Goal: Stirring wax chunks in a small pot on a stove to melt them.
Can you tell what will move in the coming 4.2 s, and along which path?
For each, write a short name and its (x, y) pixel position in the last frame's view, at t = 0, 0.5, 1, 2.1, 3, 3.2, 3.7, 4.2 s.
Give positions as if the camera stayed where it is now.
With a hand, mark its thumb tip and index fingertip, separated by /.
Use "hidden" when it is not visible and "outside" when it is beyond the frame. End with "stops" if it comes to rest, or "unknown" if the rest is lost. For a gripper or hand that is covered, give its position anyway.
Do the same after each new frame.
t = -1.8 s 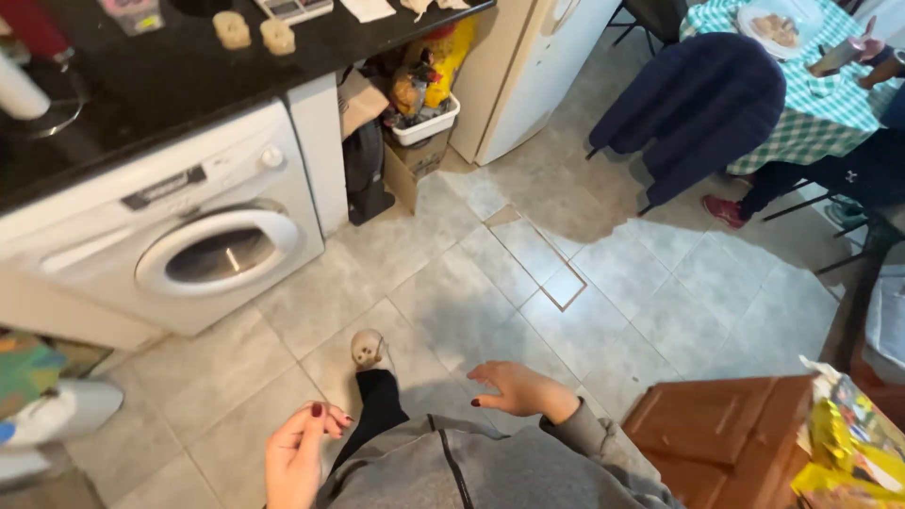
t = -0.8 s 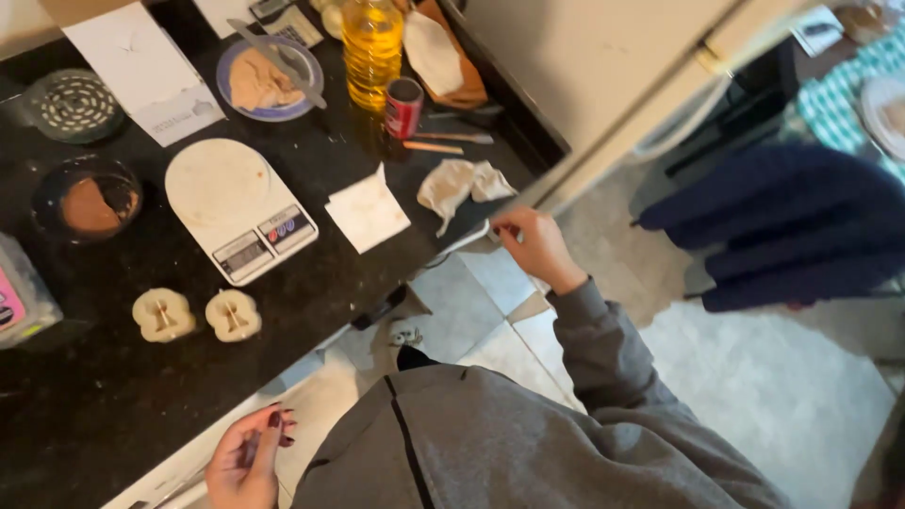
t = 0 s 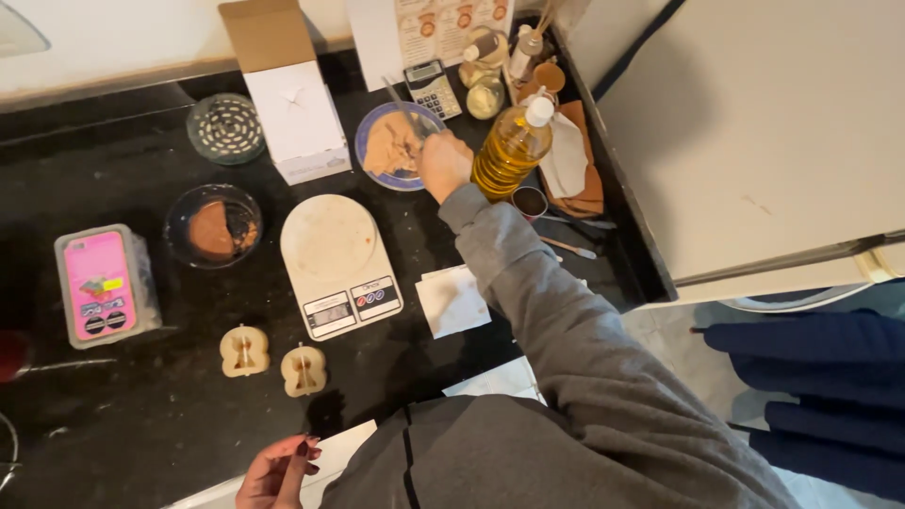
silver table knife: (410, 116) (456, 204) (541, 266) (589, 404) (469, 417) (421, 384) (393, 406) (388, 407)
small white enamel pot: hidden hidden hidden (361, 378) (361, 378) (361, 378) (344, 382) (340, 386)
left hand: (300, 448)/(300, 438) (291, 441)/(303, 421) (307, 472)/(318, 453) (339, 465)/(353, 448) (374, 396)/(383, 395) (399, 391)/(399, 399) (391, 375)/(403, 370) (390, 373)/(404, 371)
right hand: (417, 149)/(433, 152) (483, 261)/(478, 267) (553, 313)/(548, 313) (658, 392)/(647, 391) (522, 377)/(520, 370) (451, 353)/(452, 347) (424, 375)/(427, 370) (420, 376)/(422, 370)

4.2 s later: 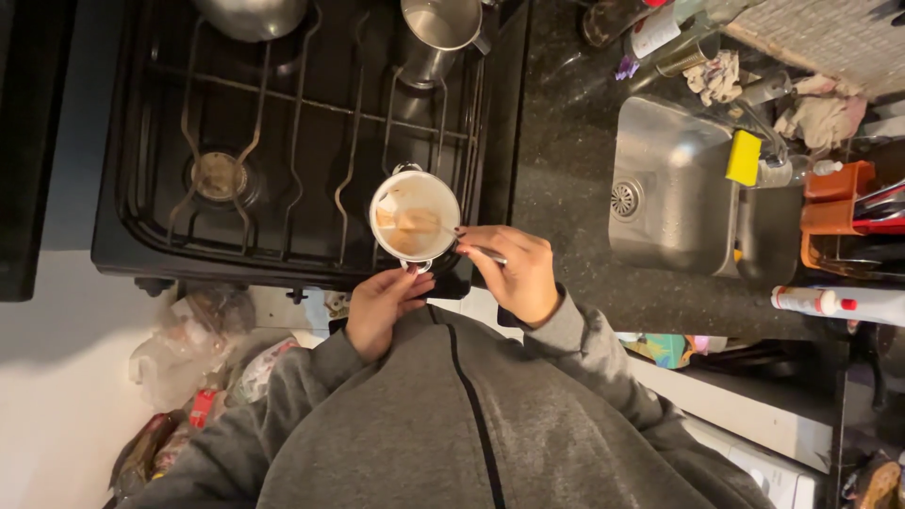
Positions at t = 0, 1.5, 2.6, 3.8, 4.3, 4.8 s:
silver table knife: (464, 242) (457, 250) (453, 258) (451, 238) (448, 225) (453, 235)
small white enamel pot: (414, 216) (397, 224) stops
right hand: (463, 248)/(467, 239) (451, 253)/(455, 243) (450, 262)/(452, 251) (443, 242)/(446, 235) (442, 227)/(443, 220) (444, 236)/(446, 228)

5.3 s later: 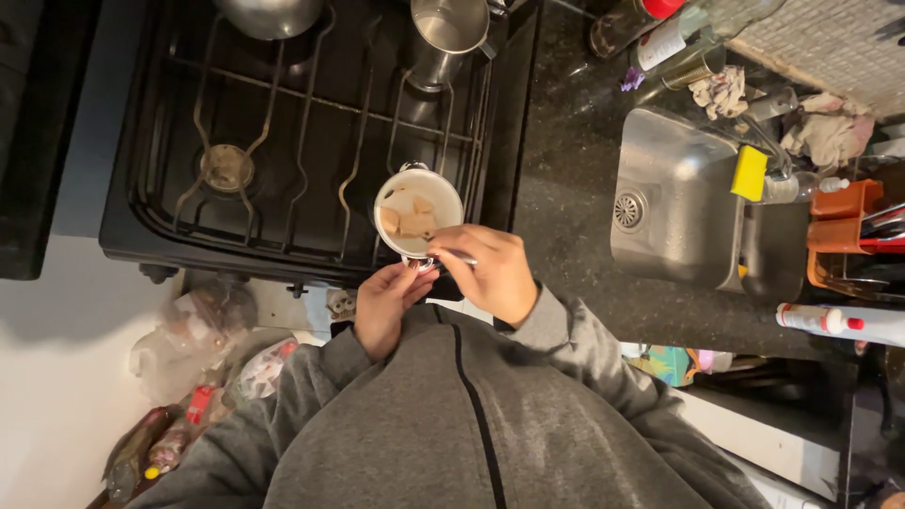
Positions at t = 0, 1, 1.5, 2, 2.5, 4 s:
silver table knife: (447, 250) (468, 224) (477, 228) (473, 220) (454, 236) (438, 177)
right hand: (439, 248)/(441, 240) (470, 230)/(469, 226) (484, 235)/(485, 231) (474, 223)/(473, 219) (446, 236)/(449, 228) (430, 182)/(435, 181)

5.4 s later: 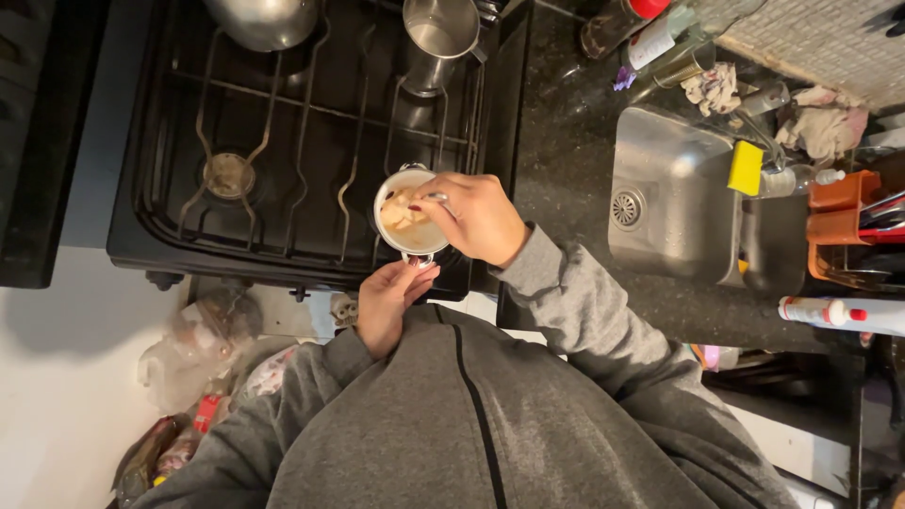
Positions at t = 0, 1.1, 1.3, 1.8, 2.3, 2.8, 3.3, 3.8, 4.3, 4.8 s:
silver table knife: (430, 199) (427, 185) (427, 185) (430, 183) (467, 216) (466, 229) (460, 235) (464, 248) stops
right hand: (421, 203)/(421, 199) (416, 189)/(425, 185) (417, 190)/(427, 185) (418, 185)/(425, 180) (472, 212)/(472, 210) (464, 226)/(464, 220) (465, 238)/(461, 236) (463, 248)/(464, 245) stops

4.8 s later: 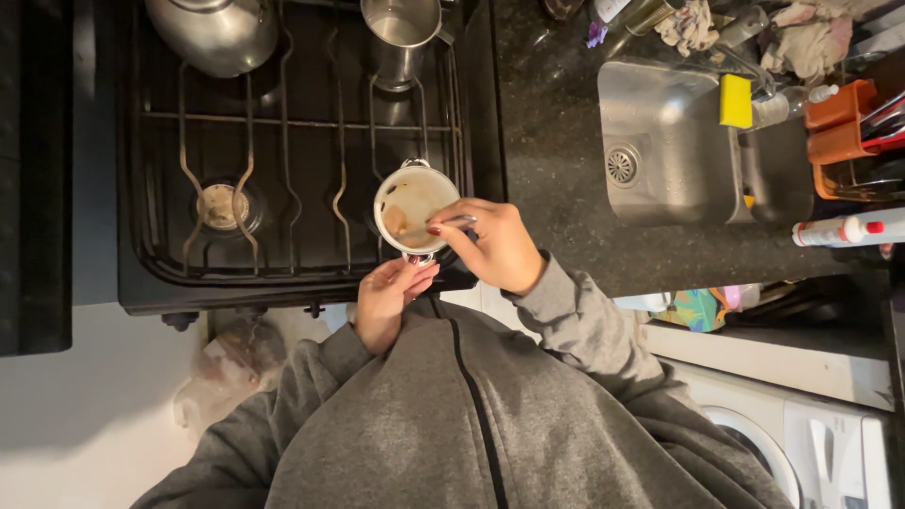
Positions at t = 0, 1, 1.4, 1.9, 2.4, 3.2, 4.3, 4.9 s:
silver table knife: (443, 225) (451, 211) (482, 238) (472, 246) (458, 250) (458, 246) (456, 243) (471, 233)
right hand: (438, 227)/(438, 222) (458, 230)/(458, 218) (485, 241)/(486, 238) (472, 249)/(472, 244) (451, 252)/(451, 243) (457, 252)/(455, 243) (453, 245)/(452, 239) (472, 237)/(473, 232)

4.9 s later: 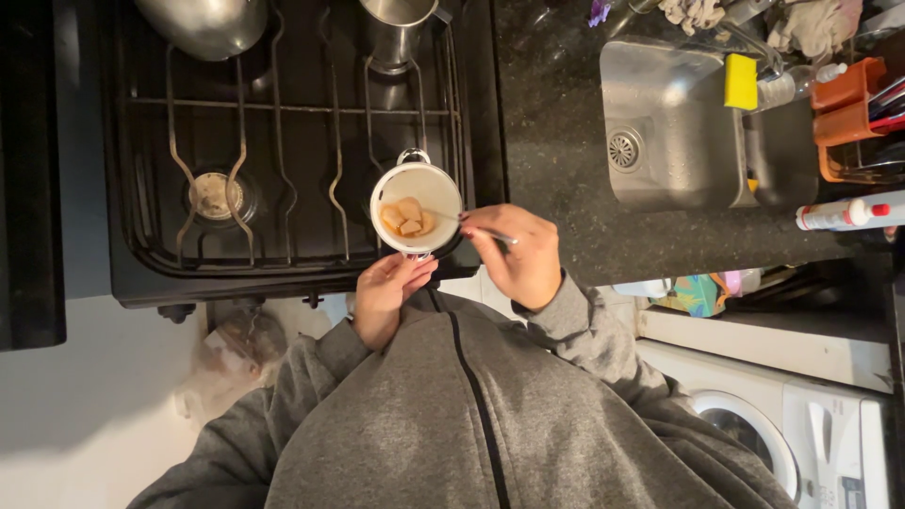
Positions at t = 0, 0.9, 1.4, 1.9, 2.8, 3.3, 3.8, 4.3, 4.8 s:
silver table knife: (470, 225) (473, 215) (452, 212) (451, 204) (463, 205) (459, 205) (448, 213) (438, 212) (443, 217)
right hand: (470, 228)/(471, 223) (479, 217)/(479, 215) (444, 215)/(444, 206) (447, 207)/(445, 200) (464, 210)/(461, 206) (458, 207)/(457, 200) (449, 214)/(447, 210) (436, 211)/(434, 207) (443, 217)/(444, 213)

